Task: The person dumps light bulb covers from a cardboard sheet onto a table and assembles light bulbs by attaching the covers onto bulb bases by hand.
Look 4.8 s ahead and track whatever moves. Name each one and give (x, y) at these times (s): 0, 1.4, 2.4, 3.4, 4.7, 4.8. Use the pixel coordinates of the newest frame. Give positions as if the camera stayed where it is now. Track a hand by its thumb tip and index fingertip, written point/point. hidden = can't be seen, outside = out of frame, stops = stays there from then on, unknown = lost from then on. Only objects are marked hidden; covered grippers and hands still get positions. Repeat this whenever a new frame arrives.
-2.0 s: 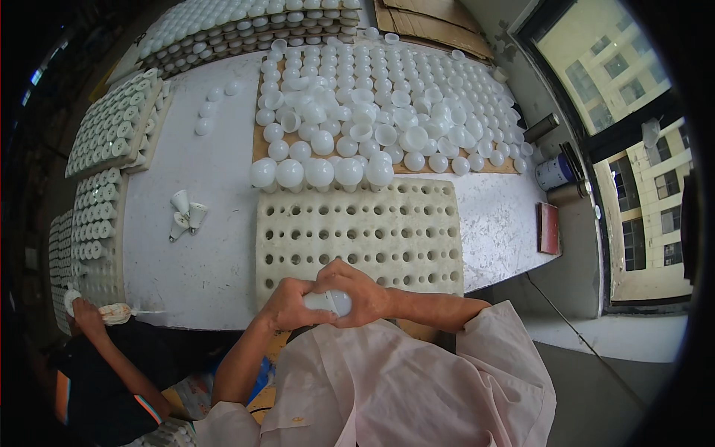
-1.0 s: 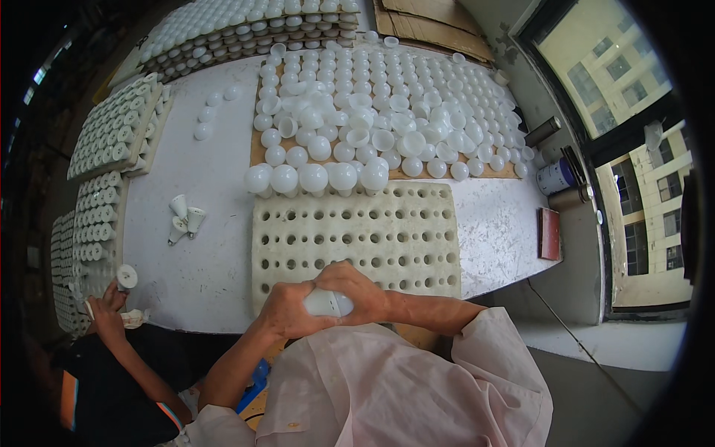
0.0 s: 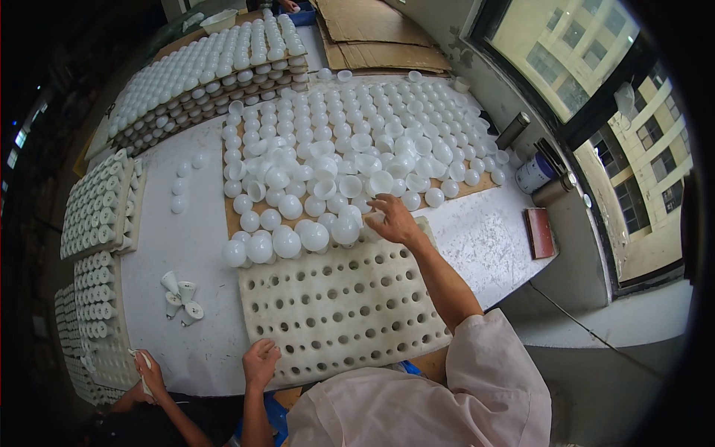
white bulb base: (193, 312) (179, 308) (279, 370) (266, 390) (328, 353) (328, 355)
white dome bulb cover: hidden (355, 153) (327, 327) (310, 364) (343, 349) (344, 351)
left hand: (276, 350)/(270, 341) (190, 321)/(175, 311) (299, 373)/(303, 356) (301, 387)/(295, 379) (349, 363)/(330, 354) (349, 362)/(330, 354)
right hand: (370, 223)/(372, 200) (331, 158)/(349, 141) (323, 360)/(307, 313) (305, 387)/(283, 355) (341, 363)/(329, 347) (340, 363)/(328, 348)

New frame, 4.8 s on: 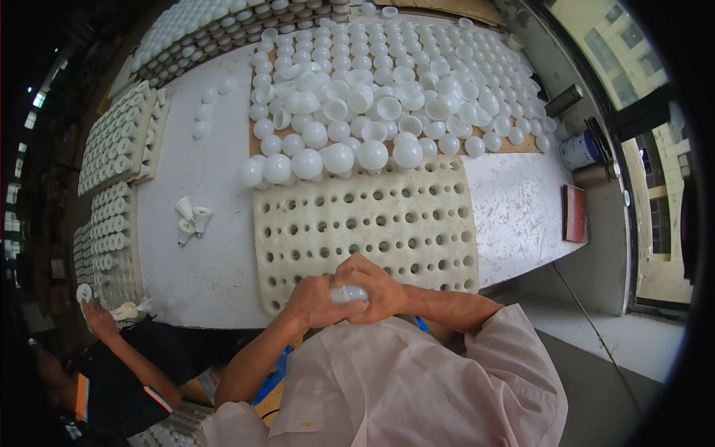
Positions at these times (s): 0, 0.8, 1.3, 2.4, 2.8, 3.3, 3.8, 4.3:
white bulb base: (337, 295) (439, 162) hidden hidden hidden hidden hidden hidden
white dome bulb cover: (356, 294) (445, 164) (428, 143) stops
white bulb base: (202, 218) (202, 218) (202, 218) (202, 218) (202, 218) (218, 220) (293, 273) (306, 283)
white dome bulb cover: hidden hidden hidden (466, 114) (452, 209) (400, 317) (303, 277) (308, 301)
left hand: (361, 308)/(341, 295) (307, 262)/(290, 247) (279, 263)/(274, 262) (258, 267)/(252, 266) (182, 232)/(166, 225) (188, 237)/(174, 233) (265, 312)/(275, 287) (289, 330)/(296, 310)
right hand: (351, 308)/(340, 288) (435, 174)/(456, 144) (464, 180)/(463, 185) (462, 120)/(467, 122) (455, 227)/(462, 190) (396, 325)/(408, 284) (314, 298)/(307, 245) (319, 322)/(303, 267)

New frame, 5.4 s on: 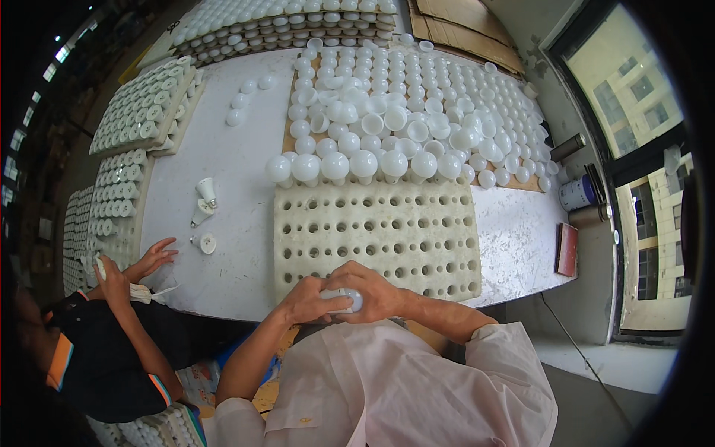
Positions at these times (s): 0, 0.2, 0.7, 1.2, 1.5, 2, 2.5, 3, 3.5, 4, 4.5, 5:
white bulb base: (333, 297) (329, 297) (332, 292) (464, 168) hidden hidden hidden hidden hidden hidden hidden hidden
white dome bulb cover: (351, 301) (347, 299) (358, 292) (481, 165) (467, 163) stops
white bulb base: (206, 244) (206, 244) (206, 244) (206, 244) (206, 244) (206, 244) (170, 202) (240, 252) (316, 296) (311, 304) (308, 304) (280, 292)
white dome bulb cover: hidden hidden hidden hidden hidden (392, 137) (421, 199) (370, 247) (369, 273) (352, 291) (344, 299) (328, 287)
left hand: (349, 302)/(343, 300) (347, 302)/(341, 297) (376, 289)/(369, 287) (361, 254)/(355, 252) (317, 259)/(313, 258) (207, 214)/(192, 202) (212, 221)/(199, 214) (263, 269)/(268, 250) (330, 313)/(334, 293) (328, 319)/(325, 304) (330, 318)/(325, 305) (306, 305)/(308, 301)
right hand: (340, 315)/(331, 289) (339, 313)/(330, 287) (373, 303)/(369, 278) (479, 165)/(496, 149) (467, 158)/(468, 142) (389, 141)/(390, 122) (412, 197)/(410, 177) (375, 232)/(351, 226) (356, 305)/(347, 252) (342, 320)/(324, 277) (324, 318)/(309, 283) (306, 307)/(293, 279)

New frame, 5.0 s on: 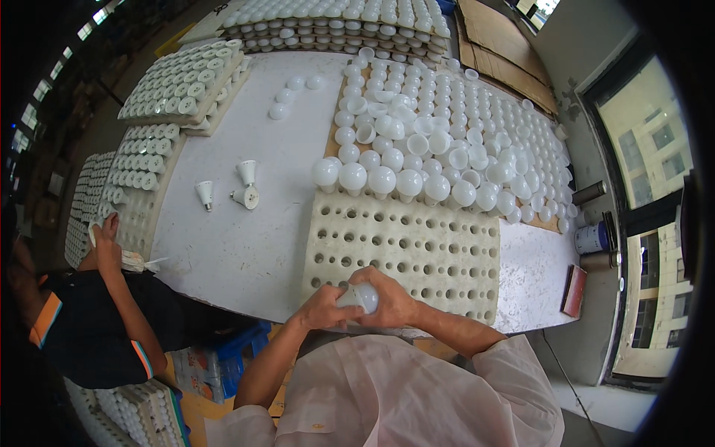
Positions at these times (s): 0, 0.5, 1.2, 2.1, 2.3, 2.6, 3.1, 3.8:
white dome bulb cover: (366, 297) (326, 192) stops
white bulb base: (247, 198) (247, 198) (263, 204) (355, 265) (370, 285) (369, 298) (362, 312) (345, 288)
white dome bulb cover: hidden hidden (386, 118) (406, 238) (405, 271) (399, 288) (378, 309) (364, 286)
left hand: (361, 313)/(357, 309) (251, 223)/(241, 206) (256, 203)/(249, 186) (368, 287)/(370, 267) (388, 312)/(387, 291) (386, 328)/(385, 307) (378, 340)/(373, 321) (359, 313)/(350, 299)
right hand: (361, 315)/(356, 286) (318, 205)/(311, 178) (374, 117)/(374, 96) (429, 251)/(411, 210) (418, 305)/(410, 256) (409, 329)/(400, 281) (384, 344)/(373, 300) (356, 310)/(353, 271)

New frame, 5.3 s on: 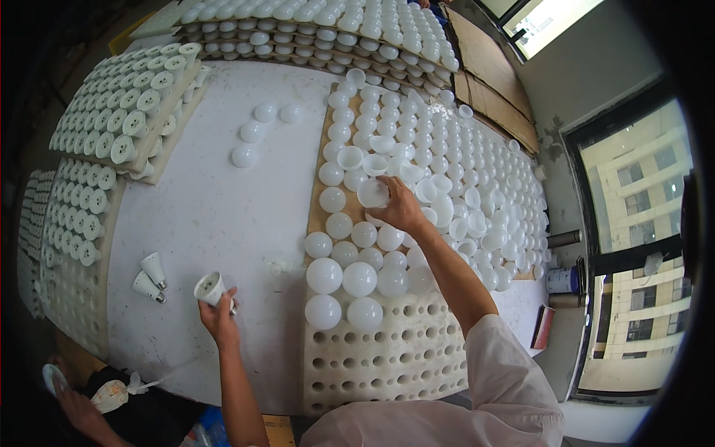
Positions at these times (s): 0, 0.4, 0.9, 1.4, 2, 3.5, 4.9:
white bulb base: (211, 289) outside outside outside outside outside outside
white dome bulb cover: (373, 193) (417, 316) (424, 373) (408, 400) (396, 415) (396, 427) (416, 355)
left hand: (226, 297)/(213, 283) (396, 418)/(392, 394) outside/(448, 437) outside/(434, 444) outside/(425, 444) outside/(415, 443) (385, 432)/(371, 416)
right hand: (373, 218)/(380, 181) (454, 372)/(441, 323) (483, 434)/(465, 400) outside/(445, 432) outside outside (432, 401)/(452, 374)

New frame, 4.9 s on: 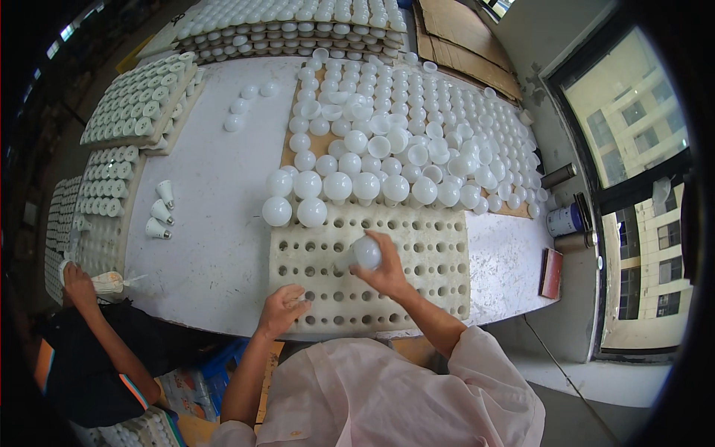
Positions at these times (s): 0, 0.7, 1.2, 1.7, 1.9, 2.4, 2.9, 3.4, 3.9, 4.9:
white dome bulb cover: (368, 253) (342, 209) stops
white bulb base: (156, 229) (141, 219) (164, 182) (202, 180) (213, 192) (298, 290) (331, 335) (321, 348) (322, 355) (350, 232)
white dome bulb cover: hidden (343, 120) (337, 115) (377, 166) (386, 193) (371, 263) (361, 303) (343, 325) (340, 335) (371, 227)
left hand: (309, 303)/(302, 290) (146, 225)/(139, 243) (173, 193)/(162, 203) (214, 193)/(210, 194) (224, 204)/(221, 203) (310, 307)/(313, 286) (336, 337)/(335, 319) (331, 348)/(324, 331) (332, 350)/(326, 340) (312, 275)/(304, 259)
right hand: (355, 269)/(366, 232) (340, 134)/(342, 117) (344, 124)/(337, 103) (380, 168)/(382, 150) (386, 201)/(386, 174) (365, 292)/(362, 243) (356, 331)/(349, 284) (343, 346)/(325, 306) (328, 352)/(317, 320) (360, 243)/(377, 211)

